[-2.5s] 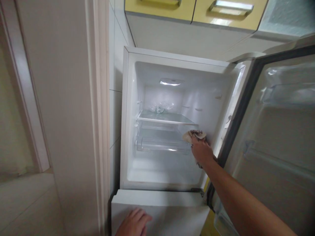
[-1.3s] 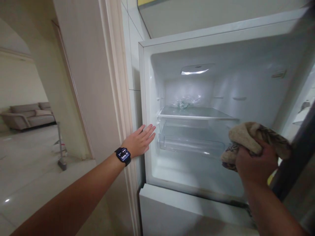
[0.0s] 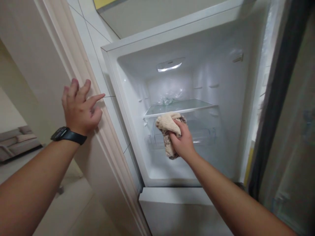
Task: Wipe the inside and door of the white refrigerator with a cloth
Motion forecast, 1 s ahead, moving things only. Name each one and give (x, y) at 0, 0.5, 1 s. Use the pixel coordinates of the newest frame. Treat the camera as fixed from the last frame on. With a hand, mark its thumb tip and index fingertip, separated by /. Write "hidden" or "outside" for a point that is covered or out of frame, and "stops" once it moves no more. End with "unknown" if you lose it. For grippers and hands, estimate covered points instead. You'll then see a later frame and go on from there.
beige cloth with brown pattern: (170, 130) (150, 167) (143, 154)
right hand: (172, 132)/(171, 121) (149, 169)/(146, 155) (144, 156)/(145, 142)

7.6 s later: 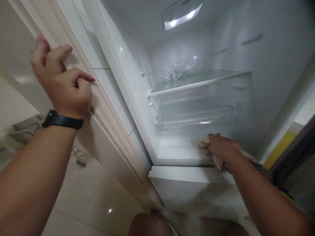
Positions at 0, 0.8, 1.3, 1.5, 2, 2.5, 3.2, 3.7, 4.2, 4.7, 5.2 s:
beige cloth with brown pattern: hidden (170, 149) (206, 156) (216, 157) (249, 147) (303, 29) outside (305, 4) (305, 3) (300, 4) (290, 17)

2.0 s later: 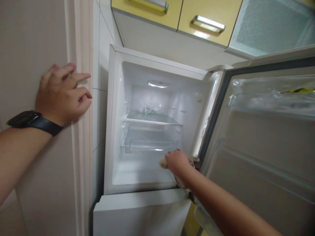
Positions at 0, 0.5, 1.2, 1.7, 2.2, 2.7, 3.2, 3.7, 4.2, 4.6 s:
beige cloth with brown pattern: (178, 167) (194, 117) (197, 109) (195, 109) (195, 109) (194, 108) (192, 110) (190, 112) (199, 101) (189, 112)
right hand: (169, 161)/(169, 162) (187, 118)/(187, 120) (190, 109)/(191, 110) (188, 110)/(188, 109) (189, 110)/(188, 110) (189, 110)/(189, 109) (188, 112)/(188, 109) (186, 112)/(187, 112) (193, 102)/(194, 103) (183, 115)/(185, 115)

